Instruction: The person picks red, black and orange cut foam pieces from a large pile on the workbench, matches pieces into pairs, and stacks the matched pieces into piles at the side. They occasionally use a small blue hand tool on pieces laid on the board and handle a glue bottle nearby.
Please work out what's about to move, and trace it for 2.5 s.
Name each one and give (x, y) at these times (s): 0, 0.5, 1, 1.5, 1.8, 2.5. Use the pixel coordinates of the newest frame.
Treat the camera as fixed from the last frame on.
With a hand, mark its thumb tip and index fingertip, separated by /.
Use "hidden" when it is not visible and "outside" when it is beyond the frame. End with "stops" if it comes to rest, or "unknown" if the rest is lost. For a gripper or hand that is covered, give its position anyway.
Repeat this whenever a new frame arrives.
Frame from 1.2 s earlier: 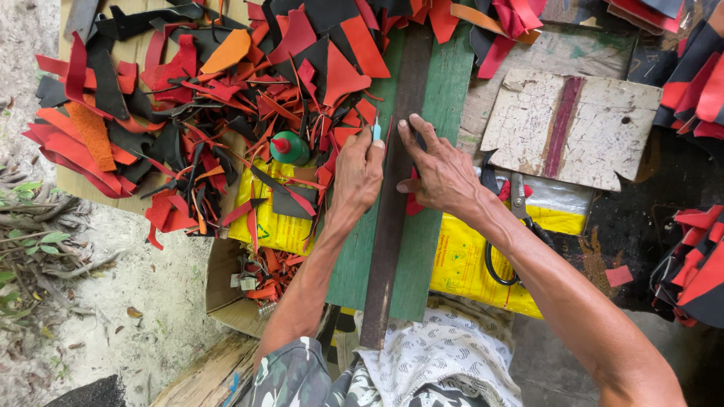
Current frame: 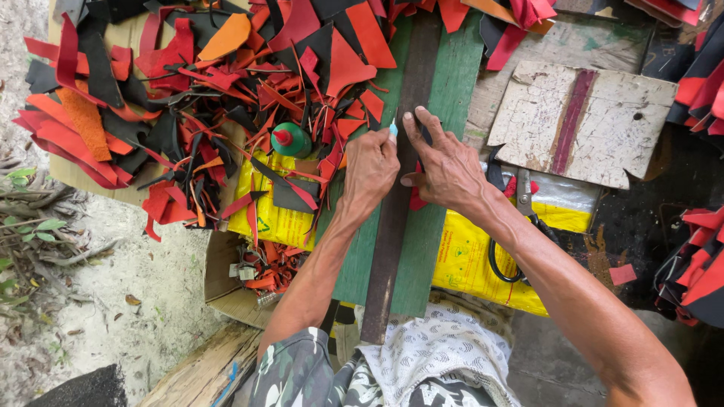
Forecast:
small blue craft knife: (393, 131) (374, 139) (384, 126) (383, 116) (343, 172) (345, 294)
joined red and black foam piece: (417, 190) (417, 190) (417, 190) (417, 190) (424, 170) (429, 160)
left hand: (391, 135)/(390, 143) (388, 142)/(381, 141) (388, 128)/(378, 134) (386, 115)/(377, 121) (357, 171)/(349, 180) (367, 309)/(355, 301)
right hand: (409, 188)/(409, 117) (408, 187)/(410, 115) (407, 187)/(410, 115) (407, 186)/(413, 118) (413, 170)/(435, 107) (419, 143)/(437, 106)

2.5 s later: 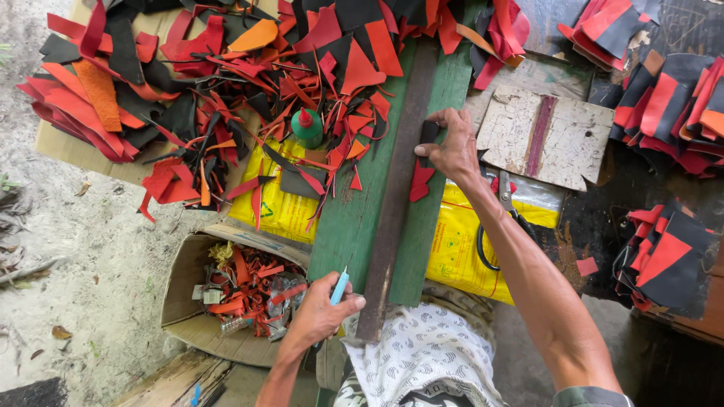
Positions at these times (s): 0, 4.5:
joined red and black foam piece: (424, 162) (557, 231)
black foam piece with red-orange triangle: (672, 260) (700, 276)
right hand: (415, 148)/(433, 116) (649, 296)/(684, 302)

